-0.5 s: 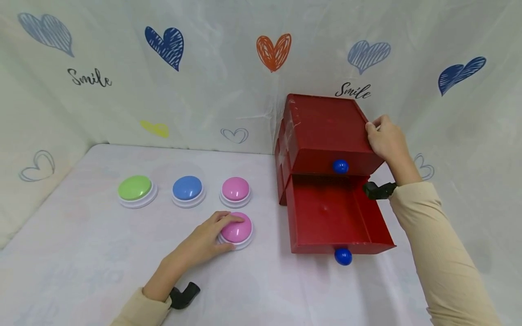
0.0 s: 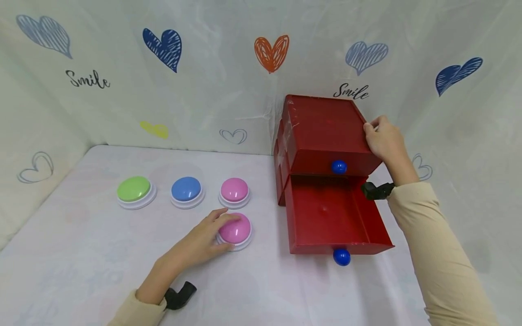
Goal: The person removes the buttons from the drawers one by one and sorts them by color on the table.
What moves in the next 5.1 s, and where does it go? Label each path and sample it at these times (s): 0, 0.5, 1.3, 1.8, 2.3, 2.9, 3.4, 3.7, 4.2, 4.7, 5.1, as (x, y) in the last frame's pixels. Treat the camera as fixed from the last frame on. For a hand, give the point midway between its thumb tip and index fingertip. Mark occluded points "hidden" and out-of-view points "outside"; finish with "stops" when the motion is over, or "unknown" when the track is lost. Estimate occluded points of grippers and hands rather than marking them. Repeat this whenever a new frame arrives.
red drawer with blue knob: (334, 217) (334, 217) (334, 217) (334, 217) (334, 218) (334, 218) (334, 215) (333, 210) (332, 206) (333, 203) (331, 200)
left hand: (233, 234) (257, 248) (333, 283) (344, 279) (344, 268) (347, 265) (346, 255) (344, 248) (341, 238) (344, 233) (340, 226)

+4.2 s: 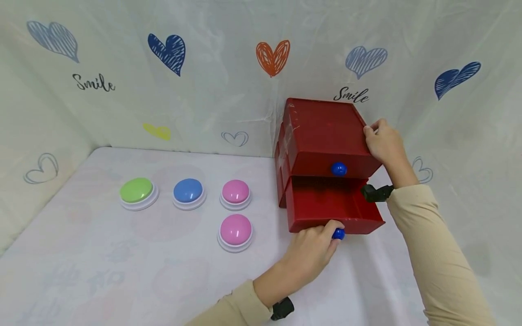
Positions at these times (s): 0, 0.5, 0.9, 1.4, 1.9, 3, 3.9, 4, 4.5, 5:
red drawer with blue knob: (332, 207) (333, 205) (331, 202) (330, 198) (327, 194) (325, 189) stops
left hand: (341, 240) (344, 235) (340, 228) (337, 219) (335, 210) (331, 193) (325, 195) (323, 198) (314, 208) (318, 208)

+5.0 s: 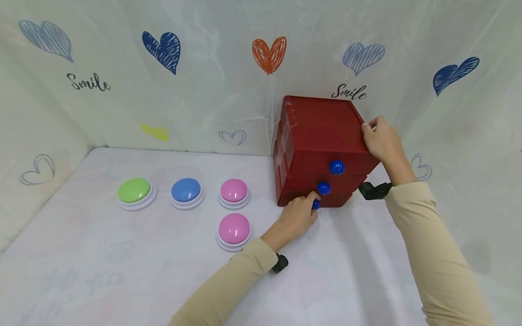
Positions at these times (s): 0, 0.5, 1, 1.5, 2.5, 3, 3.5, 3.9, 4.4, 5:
red drawer with blue knob: (316, 200) (315, 200) (316, 200) (317, 204) (318, 212) (319, 217) (319, 218) (319, 221) (320, 227) (323, 231)
blue button: hidden hidden hidden hidden (297, 199) (297, 202) (298, 204) (298, 206) (299, 217) (301, 224)
green button: hidden hidden hidden (327, 197) (327, 204) (328, 210) (329, 214) (330, 217) (334, 230) (336, 237)
left hand: (317, 207) (318, 206) (318, 206) (318, 213) (323, 230) (325, 236) (326, 241) (327, 244) (331, 262) (334, 273)

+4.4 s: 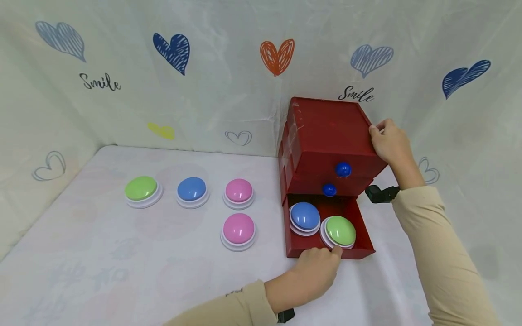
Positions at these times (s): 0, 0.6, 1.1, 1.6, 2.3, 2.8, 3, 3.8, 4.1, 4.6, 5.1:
left hand: (336, 263) (339, 275) (343, 279) (320, 239) (316, 240) (311, 231) (310, 230) (310, 234) stops

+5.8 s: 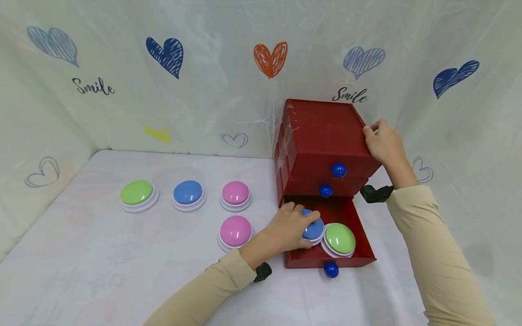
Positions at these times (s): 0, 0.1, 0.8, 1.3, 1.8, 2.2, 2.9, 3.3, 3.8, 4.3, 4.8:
blue button: (310, 227) (312, 227) (308, 219) (292, 216) (261, 213) (238, 211) (202, 216) (191, 223) (188, 228) stops
left hand: (315, 235) (317, 235) (312, 227) (296, 225) (264, 221) (240, 220) (202, 222) (190, 227) (187, 231) stops

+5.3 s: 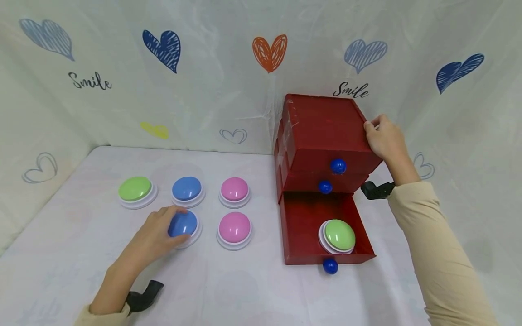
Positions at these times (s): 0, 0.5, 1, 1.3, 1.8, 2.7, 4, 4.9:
left hand: (183, 226) (207, 219) (254, 222) (285, 221) (316, 225) (331, 237) (342, 245) (342, 246)

